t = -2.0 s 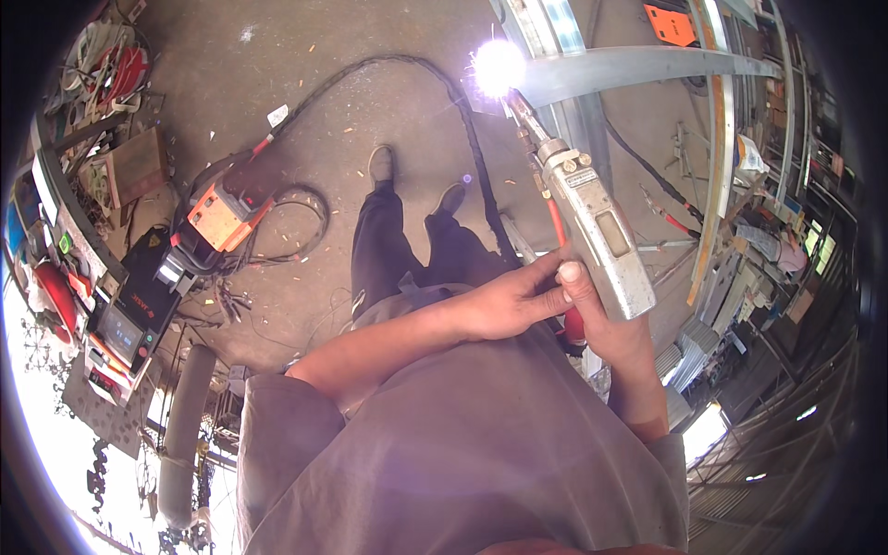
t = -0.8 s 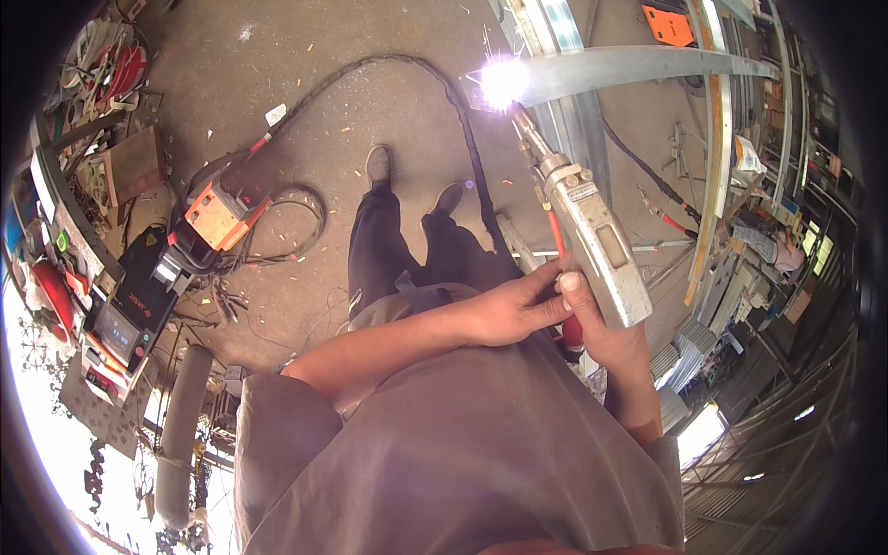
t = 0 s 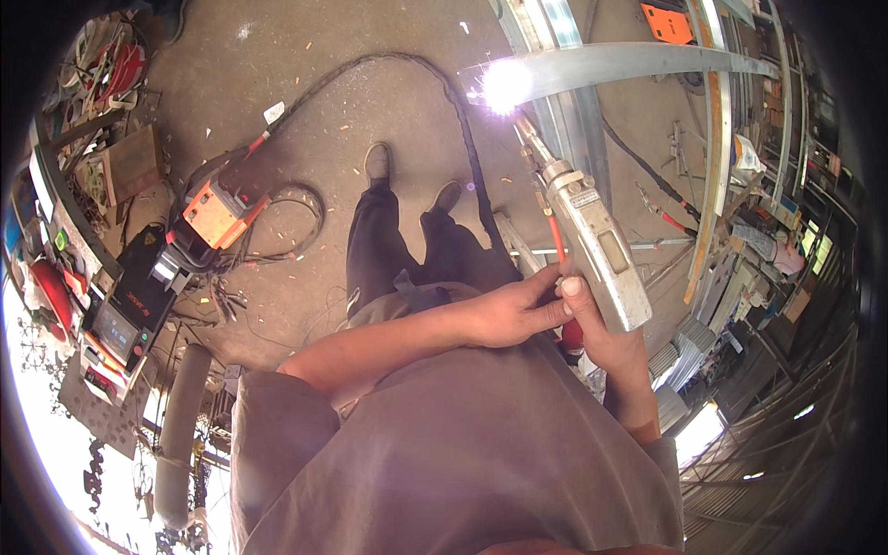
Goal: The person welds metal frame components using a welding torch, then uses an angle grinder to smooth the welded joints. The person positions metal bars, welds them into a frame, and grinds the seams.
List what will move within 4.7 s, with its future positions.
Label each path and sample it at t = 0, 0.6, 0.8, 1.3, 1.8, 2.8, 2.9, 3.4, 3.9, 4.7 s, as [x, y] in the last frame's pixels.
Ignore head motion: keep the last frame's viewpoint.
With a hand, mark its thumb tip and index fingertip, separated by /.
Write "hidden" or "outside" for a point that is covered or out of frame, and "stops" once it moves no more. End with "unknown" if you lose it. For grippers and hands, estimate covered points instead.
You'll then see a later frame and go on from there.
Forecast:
handheld welding torch with cable: [592, 244] [592, 253] [592, 256] [595, 247] [591, 236] [589, 234] [596, 243] [691, 275] [650, 276] [625, 267]
slotted galvanized metal bar: [638, 60] [638, 60] [638, 60] [638, 60] [638, 60] [638, 60] [638, 60] [606, 64] [536, 29] [576, 46]
left hand: [572, 308]/[573, 262] [572, 314]/[574, 270] [571, 319]/[569, 273] [574, 312]/[571, 259] [571, 305]/[571, 253] [570, 302]/[574, 257] [577, 308]/[570, 263] [550, 86]/[564, 12] [487, 23]/outside [515, 76]/outside
right hand: [564, 283]/[578, 237] [564, 289]/[581, 241] [564, 296]/[581, 251] [564, 286]/[580, 238] [561, 277]/[578, 228] [560, 278]/[583, 227] [570, 282]/[581, 242] [671, 297]/[663, 271] [633, 297]/[626, 282] [600, 288]/[616, 261]

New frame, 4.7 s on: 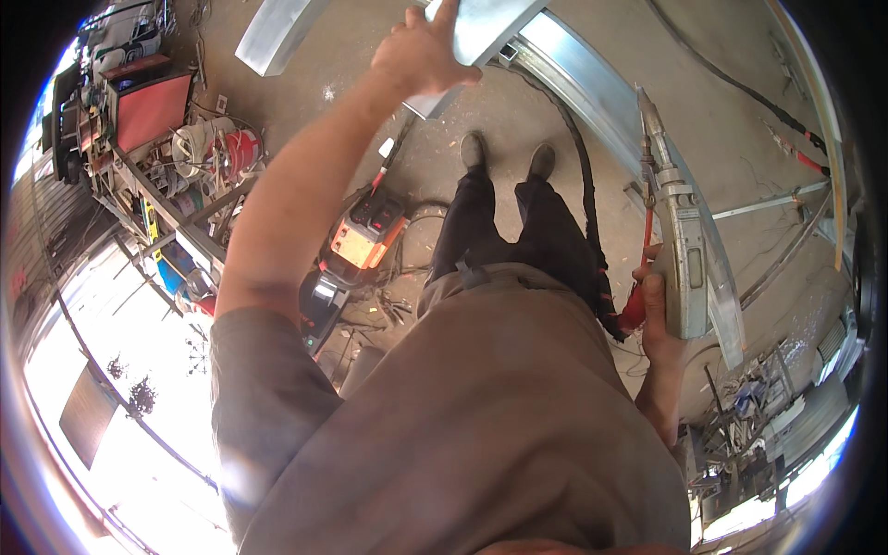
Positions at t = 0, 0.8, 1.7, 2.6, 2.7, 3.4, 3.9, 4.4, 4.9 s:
handheld welding torch with cable: [681, 243] [673, 232] [502, 120] [488, 120] [488, 121] [495, 129] [499, 138] [508, 145] [519, 155]
slotted galvanized metal bar: [502, 14] outside outside stops
left hand: [479, 75]/outside [424, 37]/[446, 6] [490, 187]/[540, 157] [475, 184]/[533, 147] [475, 186]/[533, 148] [481, 193]/[537, 157] [488, 203]/[547, 164] [498, 210]/[550, 171] [502, 220]/[557, 180]
right hand: [645, 275]/[673, 236] [636, 266]/[682, 215] [461, 177]/[474, 151] [449, 182]/[470, 154] [449, 182]/[470, 154] [459, 194]/[475, 139] [453, 200]/[478, 147] [465, 208]/[481, 156] [479, 214]/[498, 182]

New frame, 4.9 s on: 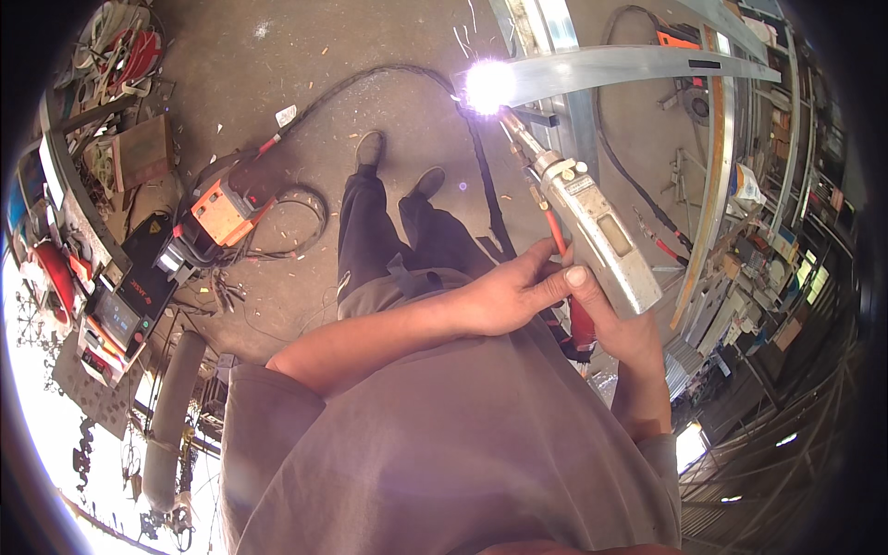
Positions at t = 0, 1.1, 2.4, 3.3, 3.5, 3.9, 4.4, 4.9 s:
handheld welding torch with cable: [594, 229] [593, 250] [497, 331] [464, 367] [475, 360] [485, 347] [462, 359] [471, 382]
slotted galvanized metal bar: [641, 62] [641, 62] [671, 57] [675, 57] [689, 66] [679, 57] [684, 56] [709, 155]
left hand: [575, 274]/[569, 242] [573, 293]/[566, 262] [577, 55]/[583, 26] [602, 43]/[598, 16] [582, 57]/[582, 27] [619, 65]/[624, 25] [661, 54]/[654, 33] [703, 153]/[694, 138]
right hand: [571, 266]/[574, 242] [568, 286]/[570, 259] [469, 329]/[509, 339] [448, 363]/[467, 370] [457, 357]/[473, 360] [461, 342]/[479, 344] [443, 348]/[451, 351] [455, 373]/[467, 383]

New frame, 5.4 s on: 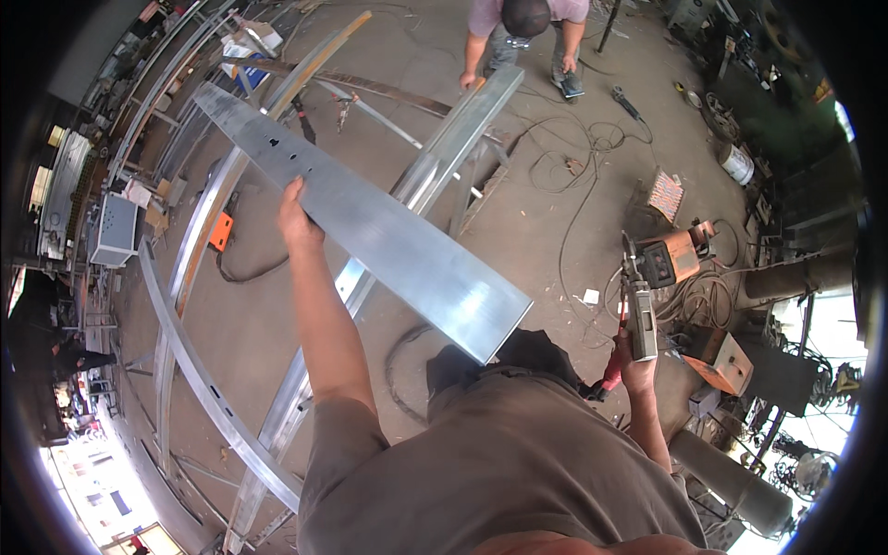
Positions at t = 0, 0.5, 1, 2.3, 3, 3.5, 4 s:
handheld welding torch with cable: [640, 308] [676, 302] [673, 284] [641, 281] [472, 336] [367, 425] [328, 430]
slotted galvanized metal bar: [319, 183] [414, 103] [441, 89] [389, 66] stops
left hand: [297, 178]/[305, 173] [397, 96]/[405, 96] [432, 83]/[435, 86] [425, 115]/[416, 119] [414, 444]/[412, 441] [332, 524]/[340, 520] [290, 535]/[295, 530]
right hand: [621, 334]/[630, 319] [660, 316]/[656, 314] [658, 296]/[655, 296] [622, 300]/[631, 287] [493, 358]/[477, 335] [390, 443]/[372, 419] [346, 451]/[334, 423]

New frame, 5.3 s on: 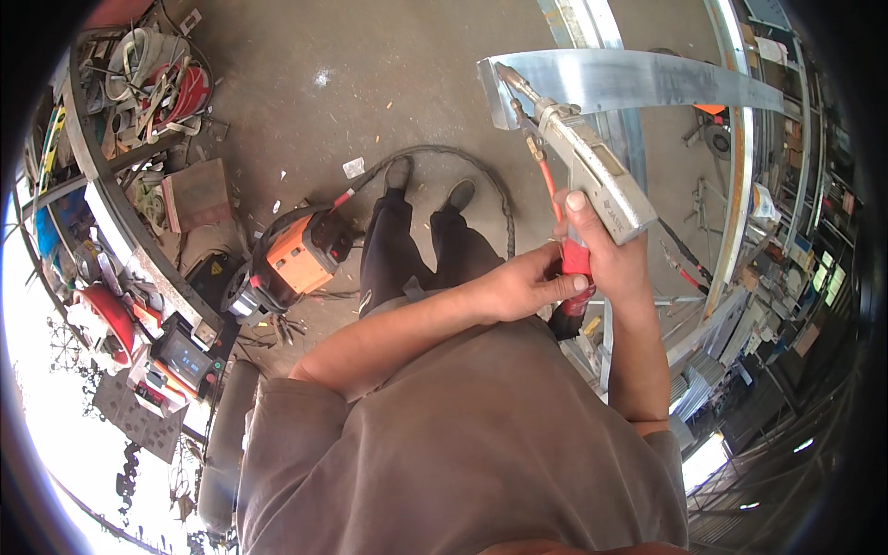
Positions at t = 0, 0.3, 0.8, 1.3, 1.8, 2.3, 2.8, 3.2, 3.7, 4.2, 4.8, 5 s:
handheld welding torch with cable: [588, 164] [587, 163] [586, 163] [587, 161] [589, 165] [589, 173] [590, 179] [590, 184] [593, 190] [594, 199] [594, 205] [594, 209]
left hand: [583, 281]/[584, 265] [581, 279]/[581, 264] [581, 280]/[582, 265] [583, 281]/[588, 266] [583, 284]/[587, 268] [582, 291]/[587, 276] [584, 296]/[587, 278] [584, 302]/[587, 284] [583, 308]/[588, 291] [583, 312]/[587, 296] [582, 319]/[586, 305] [582, 322]/[585, 305]
right hand: [574, 194]/[566, 190] [570, 191]/[564, 184] [562, 196]/[563, 183] [561, 193]/[565, 197] [562, 197]/[565, 199] [562, 205]/[564, 212] [563, 213]/[565, 219] [565, 219]/[565, 224] [567, 225]/[566, 230] [564, 236]/[570, 219] [568, 239]/[568, 243] [569, 242]/[568, 247]

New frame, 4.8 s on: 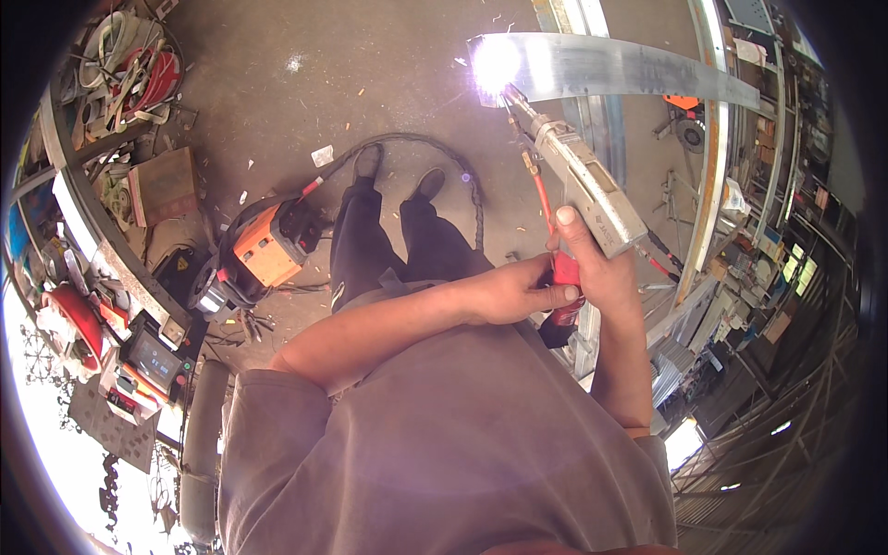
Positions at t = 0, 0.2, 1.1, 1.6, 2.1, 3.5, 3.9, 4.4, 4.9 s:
handheld welding torch with cable: [584, 178] [585, 181] [584, 194] [582, 200] [581, 206] [608, 294] [619, 287] [634, 277] [598, 238]
slotted galvanized metal bar: [623, 67] [623, 67] [623, 67] [623, 67] [623, 67] [617, 74] [685, 111] [704, 142] [678, 133]
left hand: [575, 293]/[574, 281] [574, 296]/[573, 281] [572, 305]/[571, 289] [572, 310]/[569, 296] [571, 315]/[567, 298] [531, 78]/[507, 35] [538, 112]/[537, 69] [550, 189]/[566, 153] [588, 309]/[580, 271]
right hand: [562, 208]/[559, 214] [562, 211]/[559, 219] [560, 225]/[559, 227] [559, 231]/[557, 238] [554, 239]/[557, 227] [595, 314]/[593, 296] unknown

